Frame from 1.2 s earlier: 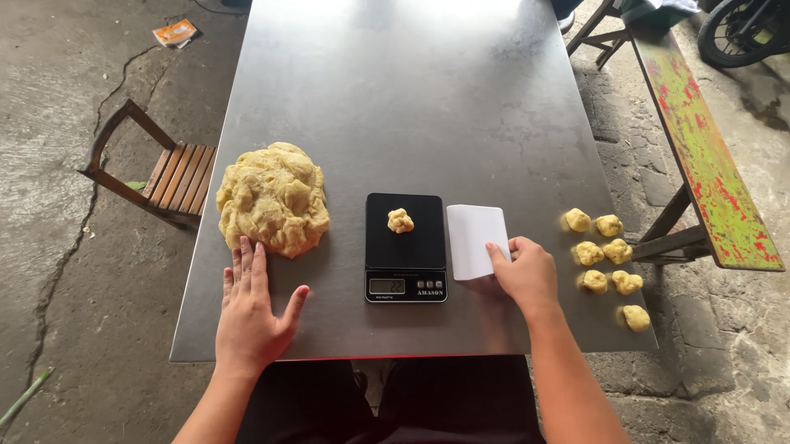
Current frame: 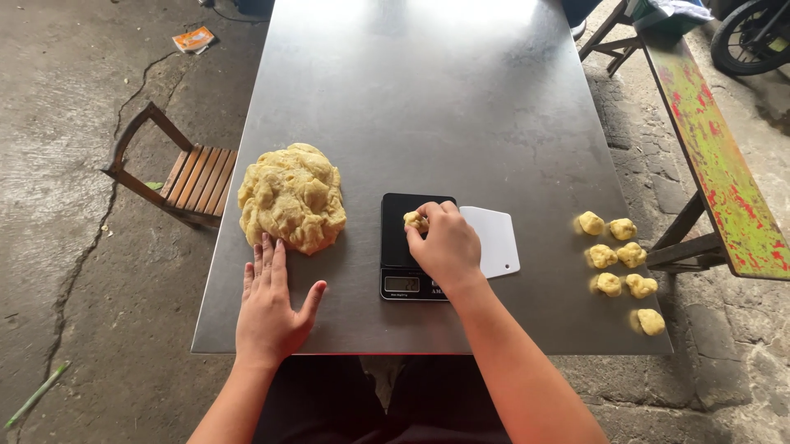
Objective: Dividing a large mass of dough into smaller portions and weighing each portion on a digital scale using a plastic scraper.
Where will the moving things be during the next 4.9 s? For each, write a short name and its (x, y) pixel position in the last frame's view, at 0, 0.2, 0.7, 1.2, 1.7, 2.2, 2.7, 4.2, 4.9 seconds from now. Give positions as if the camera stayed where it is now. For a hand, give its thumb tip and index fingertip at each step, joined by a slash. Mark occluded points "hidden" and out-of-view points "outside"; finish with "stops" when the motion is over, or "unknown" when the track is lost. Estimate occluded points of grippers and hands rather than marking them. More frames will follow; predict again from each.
small dough ball: (415, 222) (425, 226) (553, 293) (621, 317) stops
white plastic scraper: (491, 242) (491, 242) (491, 242) (491, 242) (491, 242) (491, 242) (491, 239) (509, 240) (508, 240)
left hand: (327, 286)/(279, 244) (326, 286)/(279, 245) (322, 286)/(278, 241) (323, 285)/(281, 242) (323, 285)/(280, 241) (322, 286)/(280, 242) (322, 286)/(282, 245) (311, 265)/(270, 230) (279, 257)/(281, 243)
right hand: (408, 230)/(419, 218) (422, 232)/(428, 221) (550, 297)/(559, 289) (617, 322)/(633, 316) (610, 319)/(645, 312) (500, 258)/(549, 244) (470, 261)/(533, 244) (489, 260)/(528, 254) (490, 260)/(530, 251)

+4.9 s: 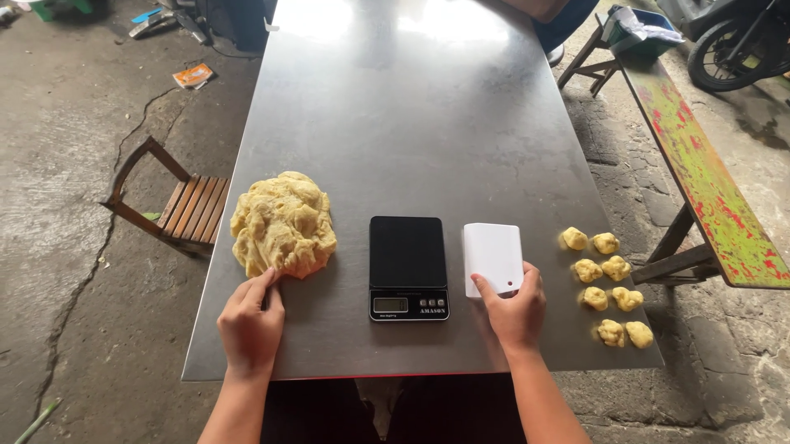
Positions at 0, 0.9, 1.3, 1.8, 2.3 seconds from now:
left hand: (270, 283)/(271, 269) (281, 286)/(267, 266) (262, 295)/(269, 284) (265, 319)/(269, 312) (286, 292)/(271, 268)

